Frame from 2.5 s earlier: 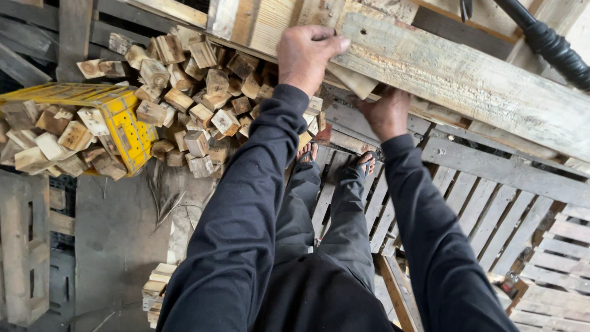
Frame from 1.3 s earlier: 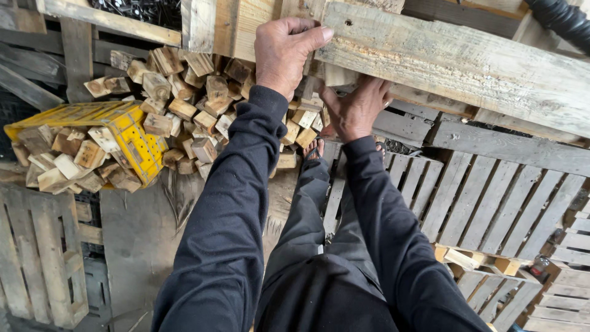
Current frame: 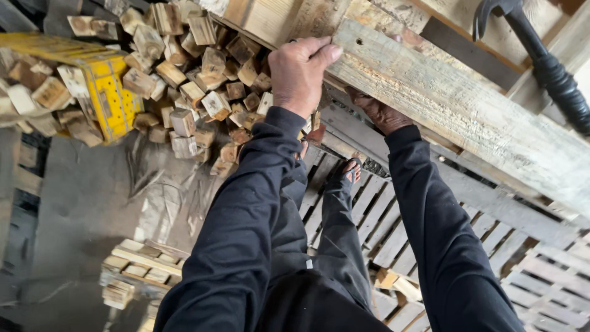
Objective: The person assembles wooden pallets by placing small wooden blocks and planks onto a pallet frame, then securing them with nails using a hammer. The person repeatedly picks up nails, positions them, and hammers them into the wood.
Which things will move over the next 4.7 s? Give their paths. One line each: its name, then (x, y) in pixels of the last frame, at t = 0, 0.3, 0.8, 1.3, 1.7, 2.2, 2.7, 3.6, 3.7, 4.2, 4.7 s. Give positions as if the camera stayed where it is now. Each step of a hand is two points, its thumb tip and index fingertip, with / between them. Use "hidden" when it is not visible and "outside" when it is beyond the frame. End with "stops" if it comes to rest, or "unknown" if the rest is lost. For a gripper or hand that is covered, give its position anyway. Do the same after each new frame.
long weathered wooden plank: (466, 115) (470, 111) (468, 106) (466, 109) (463, 114) (477, 114) (471, 116) (472, 119) (475, 117) (479, 120) (484, 111)
small wooden block: hidden hidden hidden hidden (336, 53) (358, 59) (360, 66) (335, 52) hidden hidden hidden
left hand: (336, 47)/(330, 40) (339, 39)/(331, 31) (334, 40)/(329, 31) (335, 42)/(330, 34) (291, 58)/(295, 60) (322, 84)/(324, 73) (350, 83)/(343, 67) (332, 80)/(323, 52) (343, 82)/(338, 24) (331, 84)/(352, 18) (294, 104)/(304, 99)
right hand: (382, 65)/(356, 63) (375, 68)/(360, 58) (387, 56)/(362, 53) (390, 61)/(357, 63) (381, 84)/(360, 80) (372, 98)/(377, 80) (379, 101)/(376, 80) (353, 91)/(359, 72) (349, 93)/(355, 74) (357, 88)/(362, 76) (503, 140)/(500, 115)

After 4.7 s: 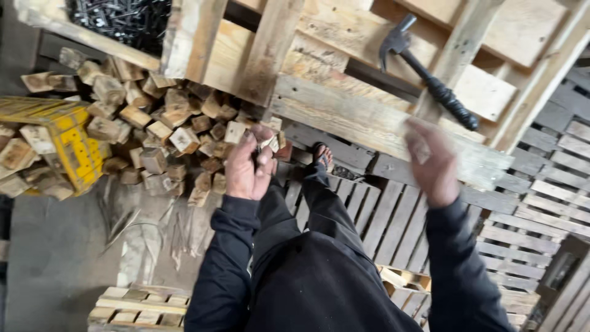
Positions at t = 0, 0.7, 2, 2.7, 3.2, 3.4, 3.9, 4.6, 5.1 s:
long weathered wooden plank: (387, 129) (387, 129) (399, 136) (390, 123) stops
black claw hammer: (429, 80) (403, 128) (352, 162) (366, 151) (485, 179) (559, 285) (585, 264) (351, 142) (346, 134)
steel nail: hidden hidden (306, 97) (298, 79) hidden hidden hidden hidden hidden
left hand: (250, 137)/(257, 133) (278, 131)/(282, 135) (309, 102)/(306, 92) (295, 74)/(298, 74) (274, 48)/(273, 55) (268, 49)/(269, 57) (267, 55)/(263, 64) (263, 55)/(262, 54) (259, 42)/(258, 44)
right hand: (407, 145)/(403, 126) (394, 170)/(397, 161) (346, 190)/(347, 195) (357, 193)/(356, 193) (420, 259)/(400, 214) (451, 249)/(431, 209) (419, 208)/(409, 174) (355, 168)/(359, 166) (351, 165)/(355, 164)

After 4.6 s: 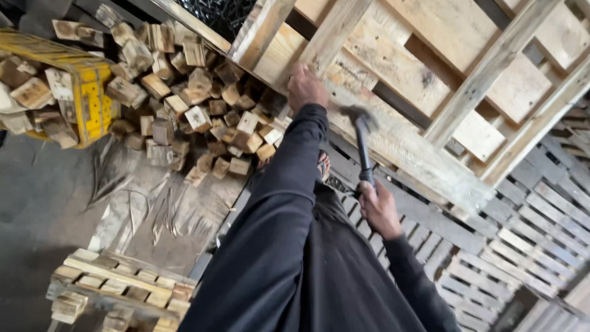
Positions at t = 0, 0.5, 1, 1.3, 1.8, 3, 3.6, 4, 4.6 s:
black claw hammer: (363, 157) (361, 150) (363, 164) (368, 167) (364, 164) (389, 140) (489, 132) (371, 143) (431, 144)
steel nail: hidden hidden (312, 99) (316, 94) (331, 102) hidden hidden hidden hidden
left hand: (306, 66)/(304, 65) (307, 55)/(305, 57) (299, 96)/(309, 95) (324, 97)/(318, 89) (333, 103)/(332, 97) (341, 63)/(334, 72) (340, 61)/(334, 71) (339, 60)/(334, 70) (296, 122)/(298, 130)
right hand: (363, 179)/(365, 178) (359, 176)/(360, 177) (357, 187)/(354, 193) (358, 191)/(356, 196) (355, 190)/(356, 190) (388, 181)/(382, 186) (448, 199)/(431, 190) (367, 179)/(366, 181) (426, 174)/(436, 170)

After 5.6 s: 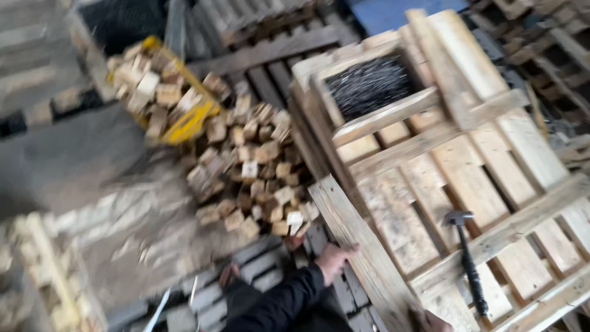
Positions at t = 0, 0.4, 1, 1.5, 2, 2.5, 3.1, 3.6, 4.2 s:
long weathered wooden plank: (369, 263) (241, 246) (165, 310) (96, 329) outside (104, 279) (36, 319) outside outside
left hand: (359, 247)/(358, 248) (228, 230)/(235, 225) (136, 316)/(150, 311) outside outside (133, 288)/(144, 290) (81, 311)/(107, 303) (71, 330)/(90, 331) outside
right hand: (413, 294)/(409, 283) (304, 260)/(313, 264) (226, 272)/(232, 262) (163, 277)/(179, 265) (110, 322)/(127, 310) (164, 275)/(164, 270) (86, 290)/(112, 282) (56, 327)/(77, 322) outside/(4, 325)

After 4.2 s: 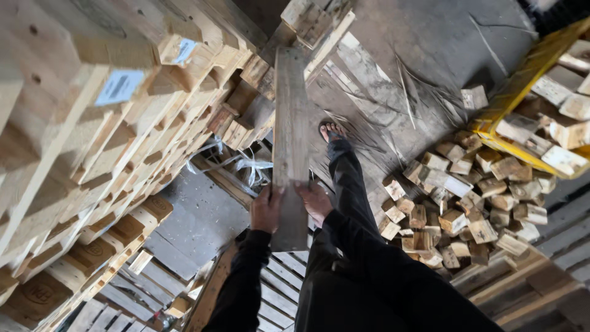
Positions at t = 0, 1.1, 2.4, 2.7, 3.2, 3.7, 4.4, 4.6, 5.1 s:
long weathered wooden plank: (291, 148) (248, 93) (283, 85) (288, 48) (283, 51) (283, 51) (272, 62) stops
left hand: (281, 189)/(278, 183) (215, 132)/(207, 131) (248, 173)/(247, 168) (248, 127)/(243, 128) (246, 129)/(246, 130) (242, 124)/(247, 127) (269, 124)/(276, 127) (277, 126)/(284, 132) (272, 278)/(275, 269)
right hand: (293, 177)/(290, 180) (257, 71)/(260, 77) (334, 40)/(330, 42) outside outside/(323, 3) outside/(331, 7) (308, 69)/(308, 72) (278, 120)/(277, 123) outside

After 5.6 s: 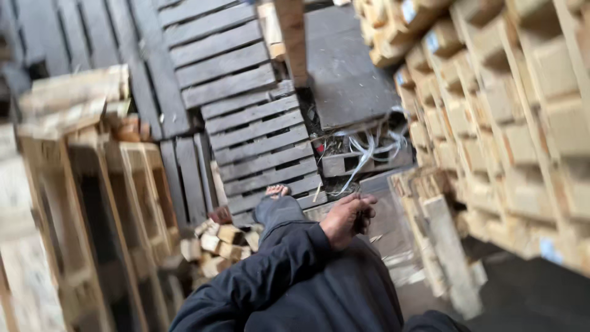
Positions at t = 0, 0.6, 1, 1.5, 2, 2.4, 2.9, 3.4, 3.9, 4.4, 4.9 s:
left hand: (368, 205)/(375, 202) (219, 190)/(214, 183) (131, 198)/(128, 188) (95, 260)/(88, 256) outside outside (125, 287)/(119, 292) (135, 163)/(136, 164) outside (92, 116)/(96, 120) (86, 135)/(99, 144)
right hand: outside (173, 225)/(157, 218) (99, 230)/(92, 224) (55, 274)/(52, 279) (26, 308)/(2, 317) (42, 297)/(18, 306) (47, 309)/(50, 310) (169, 146)/(175, 148) (86, 132)/(96, 135) (82, 125)/(67, 109) (85, 131)/(61, 124)

